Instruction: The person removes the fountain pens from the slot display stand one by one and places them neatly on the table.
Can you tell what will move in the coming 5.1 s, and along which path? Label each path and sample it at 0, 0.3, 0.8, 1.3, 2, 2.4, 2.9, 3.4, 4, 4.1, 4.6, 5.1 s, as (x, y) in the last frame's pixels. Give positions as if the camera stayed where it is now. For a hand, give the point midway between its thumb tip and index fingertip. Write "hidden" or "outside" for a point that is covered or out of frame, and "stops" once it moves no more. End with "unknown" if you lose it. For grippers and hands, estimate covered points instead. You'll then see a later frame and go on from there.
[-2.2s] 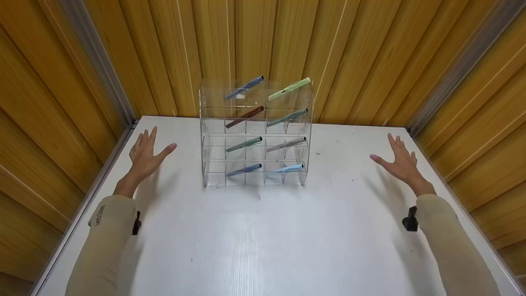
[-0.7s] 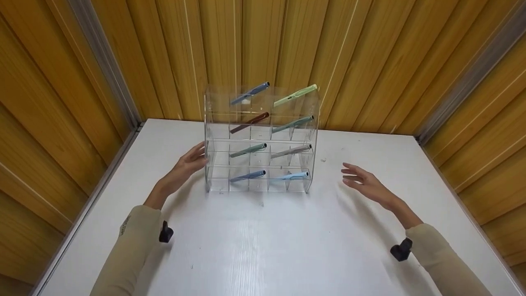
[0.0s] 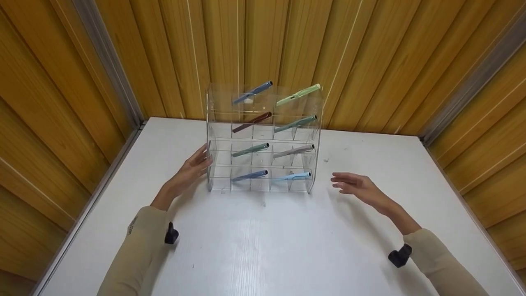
light blue fountain pen: (293, 177) (293, 177) (293, 177) (293, 177) (293, 176) (294, 175) (307, 171) (320, 173) (329, 181) (332, 181) (330, 184) (325, 186)
right hand: (340, 183) (332, 185) (319, 183) (308, 179) (301, 178) (305, 175) (317, 169) (329, 167) (338, 169) (339, 169) (340, 172) (331, 175)

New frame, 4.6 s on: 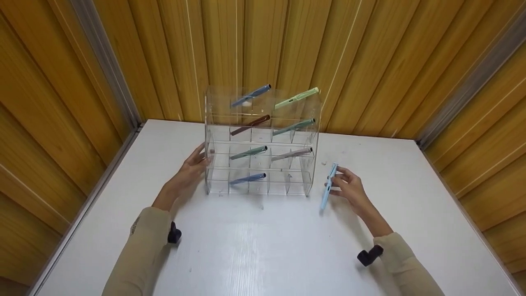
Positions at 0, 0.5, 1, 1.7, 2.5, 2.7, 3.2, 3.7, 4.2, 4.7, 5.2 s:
light blue fountain pen: (329, 187) (323, 189) (322, 195) (318, 195) stops
right hand: (337, 175) (329, 178) (325, 183) (321, 184) (329, 176) (331, 177) (319, 179) (292, 180) (276, 180) (263, 180) (256, 181)

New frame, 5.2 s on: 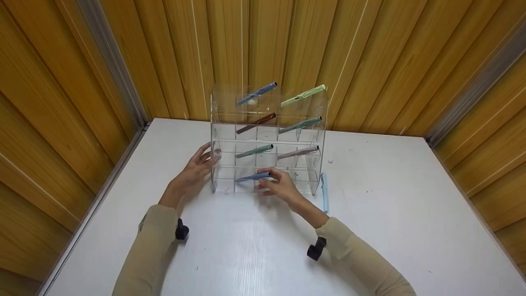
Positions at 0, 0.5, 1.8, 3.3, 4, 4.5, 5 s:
slate blue fountain pen: (254, 177) (257, 177) (290, 169) (336, 180) (339, 180) (339, 188) (339, 191)
right hand: (262, 180) (268, 178) (301, 162) (344, 166) (345, 168) (341, 175) (341, 180)

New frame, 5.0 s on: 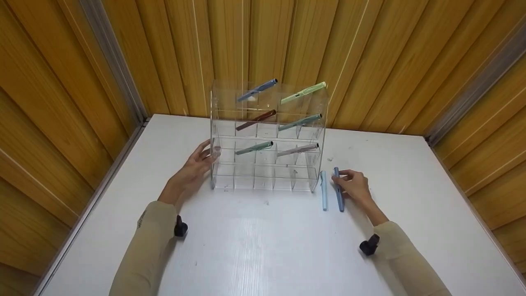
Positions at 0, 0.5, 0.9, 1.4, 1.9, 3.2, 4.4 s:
right hand: (340, 178) (338, 180) (338, 179) (340, 179) (333, 175) (310, 150) (319, 150)

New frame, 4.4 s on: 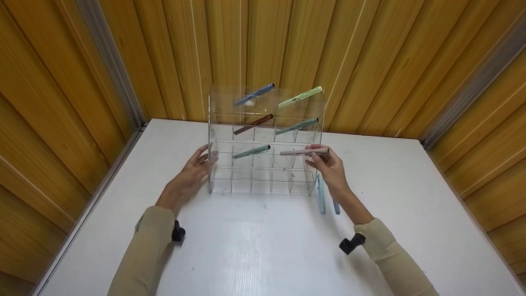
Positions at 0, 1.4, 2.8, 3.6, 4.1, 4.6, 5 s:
pale mauve fountain pen: (304, 152) (329, 163) (343, 177) (349, 183) (348, 188) (350, 193) (345, 191)
right hand: (315, 153) (341, 153) (351, 167) (355, 172) (351, 177) (350, 184) (346, 184)

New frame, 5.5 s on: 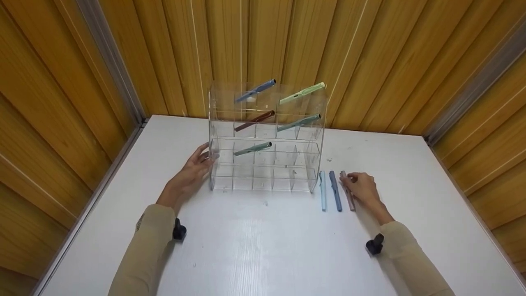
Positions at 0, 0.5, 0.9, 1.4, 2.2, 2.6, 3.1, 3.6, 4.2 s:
sage green fountain pen: (253, 149) (253, 149) (253, 149) (253, 149) (253, 149) (253, 149) (253, 149) (259, 148) (275, 141)
right hand: (349, 179) (349, 176) (329, 174) (311, 168) (282, 153) (271, 149) (265, 149) (271, 149) (289, 139)

